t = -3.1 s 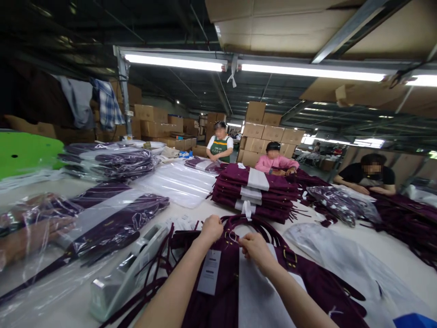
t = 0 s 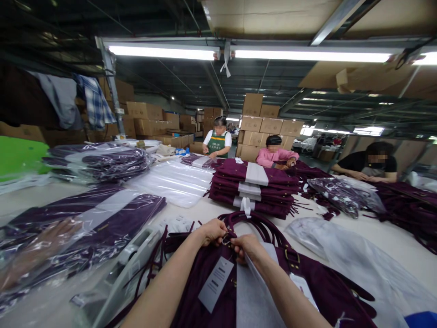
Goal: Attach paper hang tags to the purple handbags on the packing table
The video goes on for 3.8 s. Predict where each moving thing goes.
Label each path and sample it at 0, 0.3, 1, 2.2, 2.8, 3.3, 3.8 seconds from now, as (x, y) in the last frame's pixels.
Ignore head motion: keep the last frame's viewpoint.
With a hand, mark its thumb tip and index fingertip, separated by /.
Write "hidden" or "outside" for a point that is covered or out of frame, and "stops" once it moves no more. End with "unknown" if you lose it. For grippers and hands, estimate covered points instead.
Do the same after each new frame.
white paper hang tag: (251, 272) (251, 270) (242, 284) (232, 250) (231, 249) (227, 247) (224, 246)
grey paper hang tag: (216, 283) (216, 285) (215, 285) (215, 286) (214, 292) (216, 293) hidden
left hand: (224, 235)/(227, 234) (229, 234)/(226, 235) (227, 240)/(225, 236) (215, 224)/(215, 225) (217, 229)/(218, 231) (222, 254)/(218, 247) (235, 280)/(234, 254)
right hand: (232, 240)/(233, 244) (233, 241)/(233, 244) (232, 240)/(230, 253) (224, 243)/(229, 241) (227, 244)/(231, 247) (230, 250)/(229, 251) (225, 246)/(228, 248)

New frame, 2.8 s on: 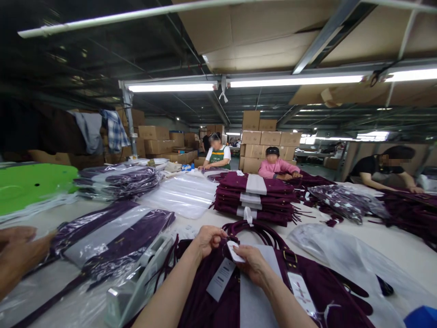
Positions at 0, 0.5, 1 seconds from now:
left hand: (223, 233)/(223, 234) (227, 252)/(224, 248) (238, 269)/(238, 253)

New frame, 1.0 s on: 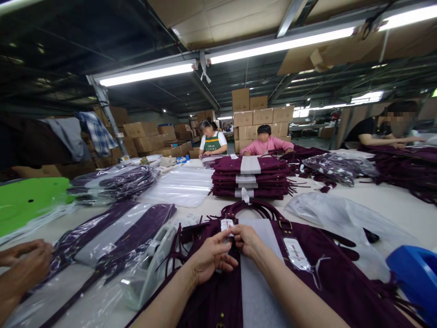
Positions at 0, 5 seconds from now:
purple handbag with white wrap band: (256, 273) (272, 301)
white paper hang tag: (227, 227) (220, 248)
left hand: (235, 245)/(236, 231) (182, 301)/(187, 310)
right hand: (230, 228)/(232, 229) (416, 319)/(381, 312)

